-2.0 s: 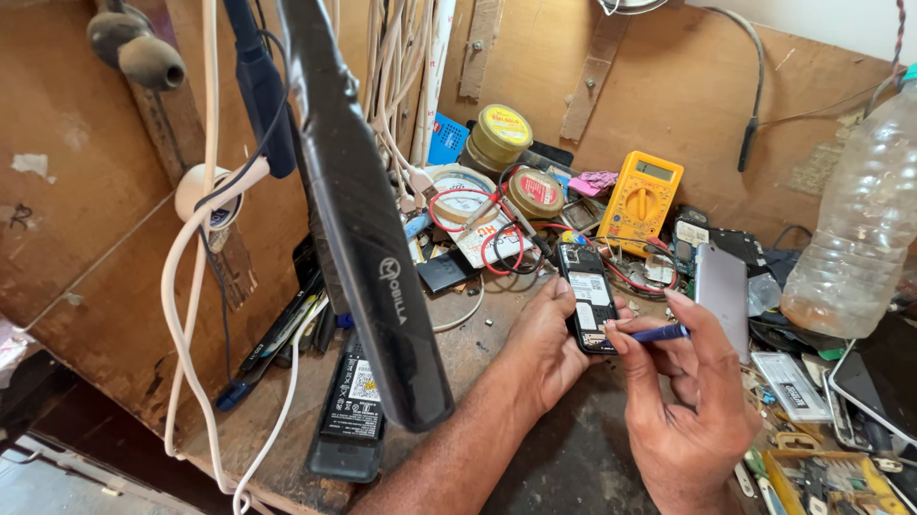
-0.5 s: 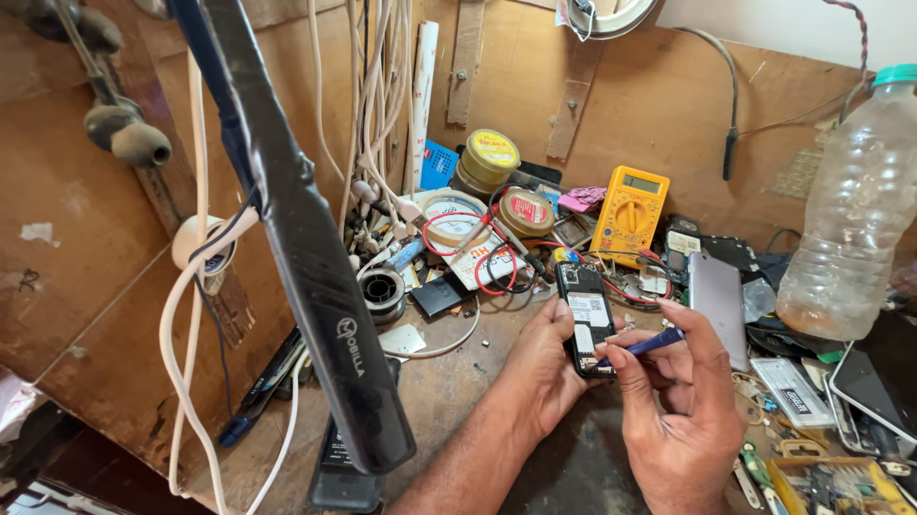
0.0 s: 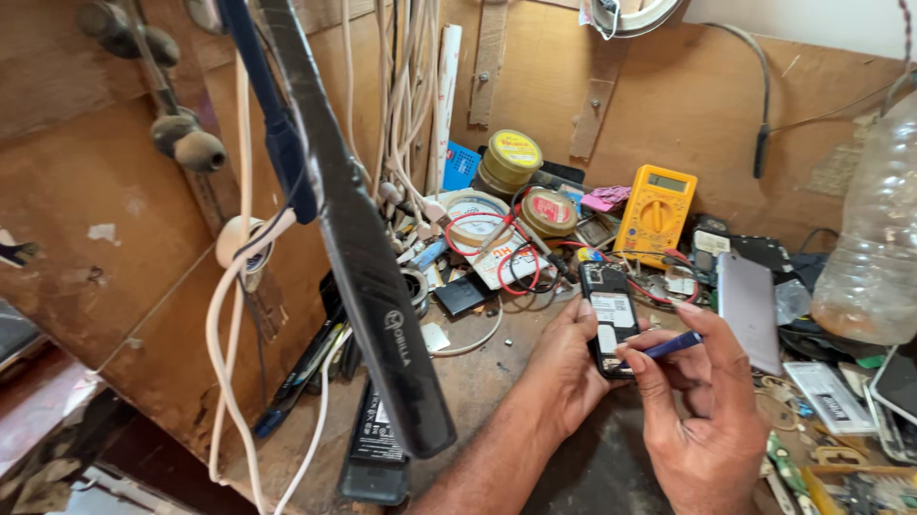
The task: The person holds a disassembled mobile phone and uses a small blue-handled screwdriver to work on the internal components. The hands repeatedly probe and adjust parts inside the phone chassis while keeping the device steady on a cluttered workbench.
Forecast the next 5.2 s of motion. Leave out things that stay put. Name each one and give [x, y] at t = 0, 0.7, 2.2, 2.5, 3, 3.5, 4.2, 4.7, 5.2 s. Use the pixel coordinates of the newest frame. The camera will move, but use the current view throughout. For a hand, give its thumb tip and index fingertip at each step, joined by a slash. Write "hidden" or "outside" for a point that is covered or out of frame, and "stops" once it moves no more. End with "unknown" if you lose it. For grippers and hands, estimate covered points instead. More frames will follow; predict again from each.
black disassembled mobile phone: [612, 318] [615, 316] [580, 297] [578, 305] [576, 308] [622, 347] [626, 354] stops
small blue-handled screwdriver: [665, 348] [673, 354] [677, 369] [660, 365] [663, 360] [709, 347] [702, 346] stops
left hand: [597, 310]/[613, 302] [606, 306]/[621, 295] [595, 300]/[598, 283] [593, 307]/[598, 297] [590, 310]/[589, 303] [635, 351]/[629, 334] [638, 362]/[628, 350] stops
right hand: [635, 359]/[686, 308] [646, 363]/[705, 312] [646, 370]/[659, 365] [621, 375]/[640, 370] [649, 360]/[662, 369] [679, 341]/[666, 347] [663, 340]/[659, 342] [663, 341]/[662, 344] [663, 344]/[668, 349]

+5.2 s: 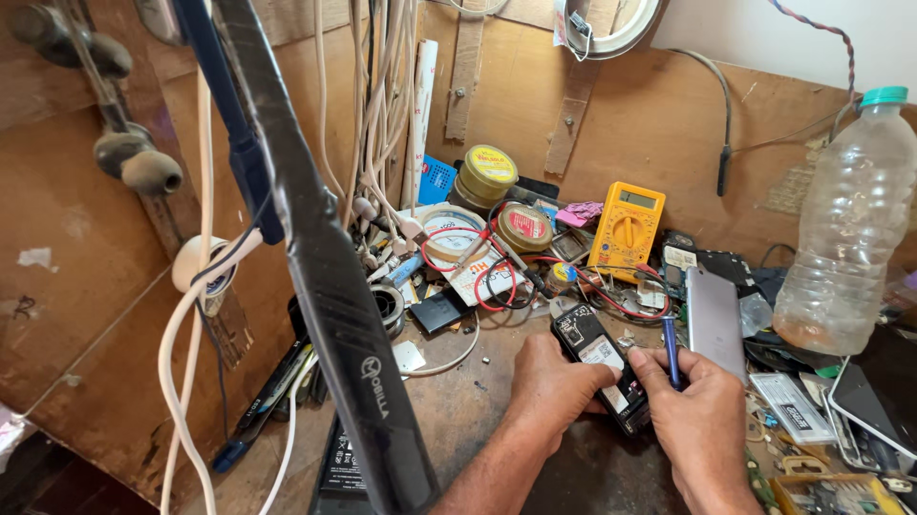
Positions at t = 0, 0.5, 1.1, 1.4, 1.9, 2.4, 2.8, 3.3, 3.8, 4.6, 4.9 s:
black disassembled mobile phone: [602, 366] [602, 367] [603, 368] [599, 367] [596, 366] [592, 367] [593, 370] [593, 372] [594, 372] [572, 353] [572, 359]
small blue-handled screwdriver: [672, 359] [670, 359] [673, 360] [670, 361] [672, 365] [672, 367] [670, 369] [665, 373] [668, 371] [697, 380] [684, 367]
left hand: [613, 373]/[603, 364] [615, 373]/[599, 362] [613, 374]/[603, 361] [611, 373]/[601, 360] [607, 368]/[602, 352] [607, 371]/[597, 352] [610, 372]/[597, 350] [606, 373]/[586, 357] [604, 370]/[593, 351] [582, 353]/[560, 332] [584, 358]/[570, 340]
right hand: [635, 357]/[641, 362] [630, 358]/[631, 358] [638, 359]/[633, 365] [632, 357]/[632, 361] [641, 359]/[634, 359] [635, 367]/[629, 369] [635, 367]/[626, 366] [624, 369]/[624, 373] [634, 369]/[625, 371] [694, 351]/[676, 340] [672, 351]/[676, 341]

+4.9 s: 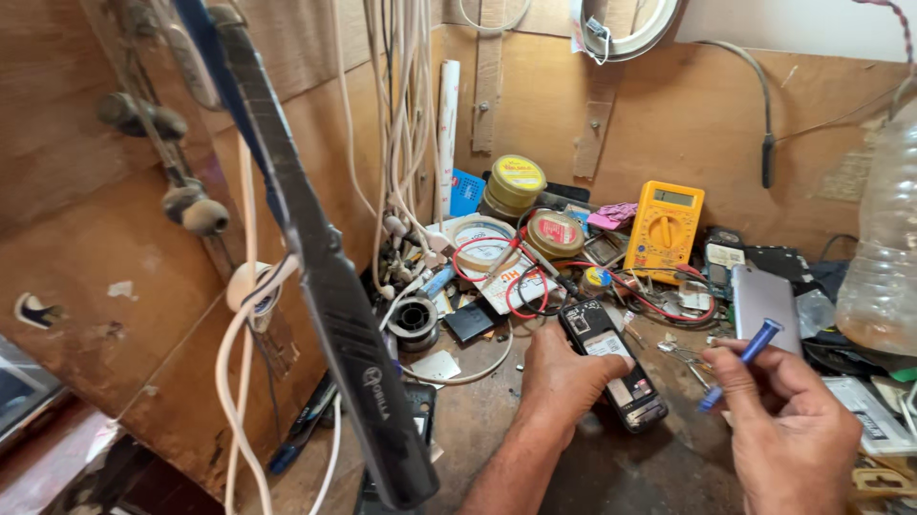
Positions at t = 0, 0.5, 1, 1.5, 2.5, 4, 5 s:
black disassembled mobile phone: [613, 365] [611, 367] [612, 369] [612, 369] [614, 370] [616, 369] [592, 347]
small blue-handled screwdriver: [735, 370] [737, 361] [718, 352] [716, 353] [714, 355] [713, 358] [682, 341]
left hand: [625, 364]/[610, 345] [626, 371]/[614, 348] [627, 375]/[616, 347] [628, 375]/[614, 350] [622, 374]/[610, 348] [628, 375]/[616, 343] [601, 355]/[584, 303]
right hand: [720, 354]/[725, 343] [730, 355]/[768, 343] [711, 351]/[764, 319] [709, 351]/[760, 320] [698, 352]/[754, 322] [686, 355]/[729, 337] [662, 345]/[691, 314]

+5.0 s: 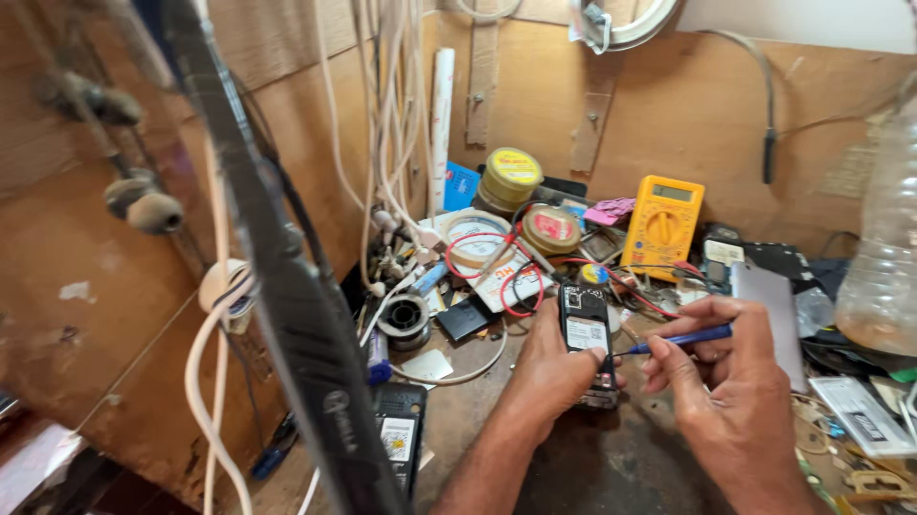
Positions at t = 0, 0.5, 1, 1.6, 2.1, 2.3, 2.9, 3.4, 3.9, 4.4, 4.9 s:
black disassembled mobile phone: [587, 345] [584, 345] [589, 345] [594, 346] [595, 345] [599, 346] [596, 346] [592, 342] [605, 338] [606, 337] [598, 333]
small blue-handled screwdriver: [679, 339] [675, 347] [677, 346] [677, 347] [679, 348] [686, 350] [683, 351] [714, 343] [720, 347] [698, 350] [695, 343]
left hand: [597, 352]/[580, 300] [597, 353]/[592, 314] [599, 354]/[591, 311] [601, 354]/[592, 312] [603, 352]/[593, 306] [604, 356]/[593, 311] [602, 353]/[593, 311] [602, 351]/[599, 319] [564, 291]/[613, 311] [552, 288]/[615, 304] [597, 334]/[610, 319]
right hand: [658, 343]/[688, 312] [652, 350]/[692, 334] [650, 352]/[686, 324] [646, 351]/[682, 329] [652, 349]/[690, 333] [659, 349]/[696, 330] [652, 350]/[692, 337] [702, 333]/[758, 295] [724, 329]/[762, 304] [682, 340]/[738, 303] [674, 350]/[737, 280]

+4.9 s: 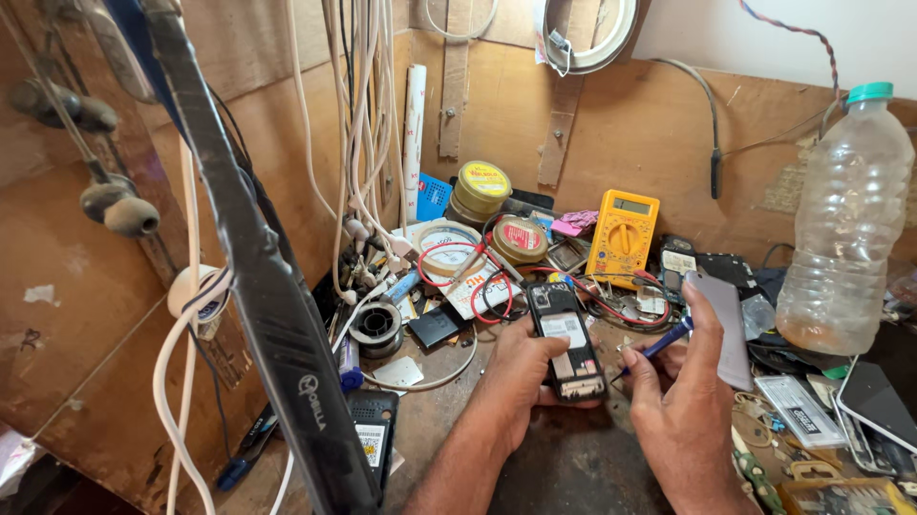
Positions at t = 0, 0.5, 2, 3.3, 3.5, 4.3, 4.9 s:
small blue-handled screwdriver: [655, 348] [683, 341] [628, 352] [620, 359] [617, 363] [619, 358] [612, 356]
right hand: [636, 355]/[692, 288] [655, 340]/[732, 294] [603, 367]/[655, 309] [607, 375]/[643, 314] [600, 374]/[639, 322] [601, 370]/[636, 317] [591, 376]/[628, 311]

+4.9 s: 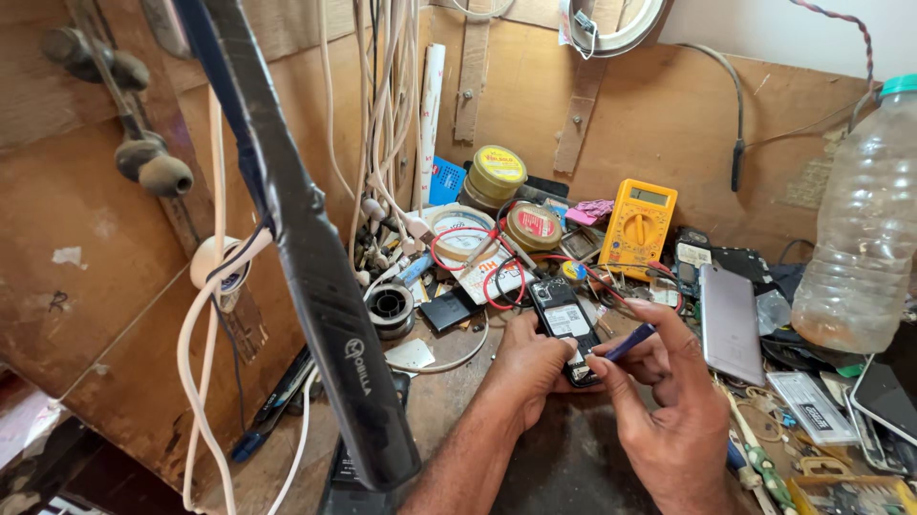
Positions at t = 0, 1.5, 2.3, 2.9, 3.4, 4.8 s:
right hand: [601, 366]/[642, 301] [588, 368]/[641, 301] [601, 378]/[641, 314] [600, 377]/[637, 305] [589, 367]/[630, 299] [621, 345]/[650, 294]

